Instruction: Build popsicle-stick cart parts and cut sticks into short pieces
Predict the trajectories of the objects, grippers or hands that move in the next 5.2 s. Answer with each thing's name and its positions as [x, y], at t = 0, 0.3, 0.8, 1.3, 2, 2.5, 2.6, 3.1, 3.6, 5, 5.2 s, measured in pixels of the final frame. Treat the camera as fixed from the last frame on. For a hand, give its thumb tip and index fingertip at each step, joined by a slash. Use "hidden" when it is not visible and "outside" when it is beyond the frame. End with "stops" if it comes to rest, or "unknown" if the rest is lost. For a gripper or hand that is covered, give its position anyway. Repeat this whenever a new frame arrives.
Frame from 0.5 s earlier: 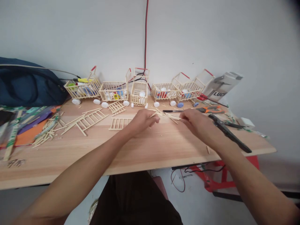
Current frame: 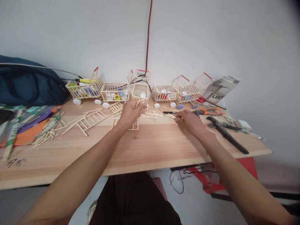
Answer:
pair of short wooden sticks: [138, 104] [136, 103] [144, 117] [145, 118] [148, 121] [149, 123] [148, 123] [149, 124] [149, 125] [151, 126] [151, 126]
left hand: [145, 101]/[146, 109] [145, 105]/[146, 107] [148, 111]/[150, 113] [150, 112]/[150, 113] [153, 114]/[152, 116] [154, 116]/[149, 121] [153, 116]/[148, 122] [154, 117]/[148, 122] [153, 118]/[148, 123] [155, 118]/[154, 121] [153, 118]/[152, 121]
right hand: [177, 118]/[176, 118] [174, 120]/[175, 121] [177, 114]/[176, 115] [173, 122]/[175, 124] [149, 123]/[152, 126] [148, 124]/[151, 129] [148, 124]/[151, 130] [148, 125]/[152, 130] [148, 125]/[151, 130] [153, 130]/[153, 133] [154, 134]/[151, 127]

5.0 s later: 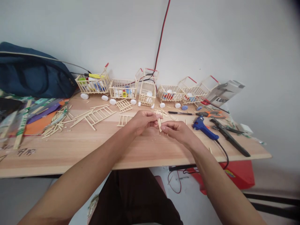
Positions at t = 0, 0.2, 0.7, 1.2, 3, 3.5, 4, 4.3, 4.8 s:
black ratchet cutter: [228, 136] [228, 136] [228, 136] [228, 136] hidden [185, 141] [160, 157] [159, 168] [160, 178]
pair of short wooden sticks: [159, 124] [159, 124] [159, 124] [161, 123] [155, 136] [146, 161] [121, 169] [131, 172] [133, 173]
left hand: [164, 116]/[162, 119] [161, 116]/[160, 119] [164, 116]/[160, 120] [168, 118]/[164, 121] [163, 135]/[160, 138] [155, 159]/[153, 163] [129, 167]/[130, 174] [142, 167]/[141, 180] [144, 168]/[145, 177]
right hand: [161, 128]/[160, 131] [161, 132]/[158, 125] [160, 132]/[160, 131] [161, 132]/[162, 135] unknown

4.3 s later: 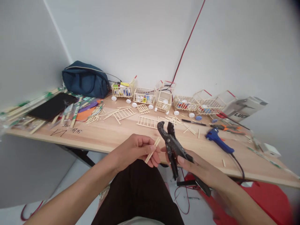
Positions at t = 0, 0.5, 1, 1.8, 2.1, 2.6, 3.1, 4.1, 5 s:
black ratchet cutter: [174, 148] [174, 154] [172, 155] [171, 157] [174, 157] [198, 181] [203, 185] [207, 193] [212, 207]
pair of short wooden sticks: [152, 151] [153, 152] [152, 153] [152, 154] [156, 152] [178, 170] [184, 172] [191, 179] [194, 190]
left hand: [161, 147]/[159, 159] [162, 149]/[161, 157] [159, 151]/[161, 158] [159, 153]/[159, 158] [164, 151]/[164, 158] [188, 173]/[184, 178] [190, 176]/[191, 182] [198, 182]/[197, 190] [200, 195]/[199, 201]
right hand: [176, 157]/[164, 152] [178, 166]/[170, 165] [173, 169]/[166, 161] [169, 169]/[168, 163] [172, 168]/[177, 171] [196, 191]/[201, 202] [201, 196]/[205, 206] [203, 204]/[206, 210] [210, 218]/outside

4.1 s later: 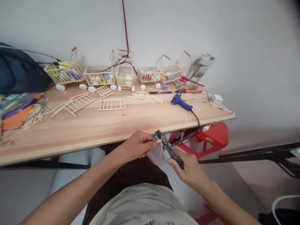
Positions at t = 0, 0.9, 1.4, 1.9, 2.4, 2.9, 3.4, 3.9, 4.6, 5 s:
black ratchet cutter: [169, 149] [176, 157] [176, 154] [176, 153] [175, 152] [174, 154] [175, 153] [172, 153] [162, 131] [160, 131]
pair of short wooden sticks: [154, 144] [161, 151] [159, 149] [158, 150] [158, 150] [159, 149] [160, 149] [157, 150] [145, 130] [144, 127]
left hand: [159, 145]/[160, 151] [165, 153]/[166, 157] [166, 145]/[168, 152] [165, 146]/[167, 153] [166, 146]/[166, 153] [165, 147]/[167, 155] [168, 148]/[169, 155] [163, 147]/[165, 154] [148, 128]/[153, 135] [147, 127]/[149, 134]
right hand: [168, 158]/[172, 161] [176, 164]/[178, 169] [177, 164]/[174, 168] [175, 162]/[177, 167] [175, 162]/[175, 165] [176, 163]/[172, 168] [175, 164]/[175, 166] [172, 163]/[175, 164] [161, 145]/[166, 142] [160, 142]/[158, 141]

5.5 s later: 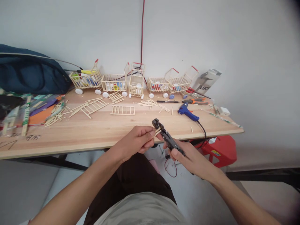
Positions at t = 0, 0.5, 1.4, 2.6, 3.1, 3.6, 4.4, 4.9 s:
black ratchet cutter: [170, 140] [171, 139] [182, 130] [209, 116] [201, 116] stops
pair of short wooden sticks: [155, 134] [156, 133] [155, 135] [161, 110] hidden hidden hidden hidden
bundle of longer wooden sticks: [75, 109] [75, 109] [75, 109] [75, 109] [75, 109] [75, 109] [75, 109] [74, 102]
left hand: [160, 133]/[157, 142] [161, 134]/[158, 141] [159, 134]/[162, 137] [160, 109]/[161, 112] [165, 112]/[166, 113] [154, 107]/[158, 108] [70, 112]/[74, 112] [64, 112]/[70, 108]
right hand: [170, 150]/[166, 150] [174, 148]/[171, 153] [185, 135]/[180, 142] [203, 118]/[210, 117] [176, 111]/[175, 112] [166, 113]/[166, 109] [157, 116]/[156, 115] [156, 116]/[156, 115]

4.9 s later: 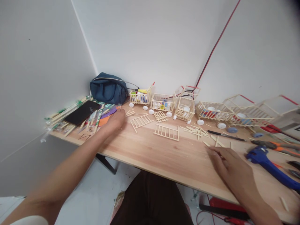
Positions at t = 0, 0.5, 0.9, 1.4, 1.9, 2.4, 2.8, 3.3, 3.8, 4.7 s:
bundle of longer wooden sticks: [129, 114] [127, 110] [167, 141] [185, 138] [185, 143] [194, 139] [183, 143] [222, 150] [224, 147] [214, 144]
left hand: [120, 119]/[124, 116] [130, 114]/[130, 116] [171, 143]/[169, 146] [182, 155]/[181, 154] [186, 154]/[181, 163] [135, 126]/[137, 122] [165, 146]/[169, 133] [136, 122]/[134, 123] unknown
right hand: [212, 153]/[210, 150] [214, 152]/[210, 148] [178, 137]/[174, 137] [184, 133]/[182, 137] [181, 141]/[181, 147] [191, 137]/[188, 140] [181, 140]/[180, 146] [219, 145]/[215, 150] [221, 142]/[218, 149] [211, 140]/[205, 142]

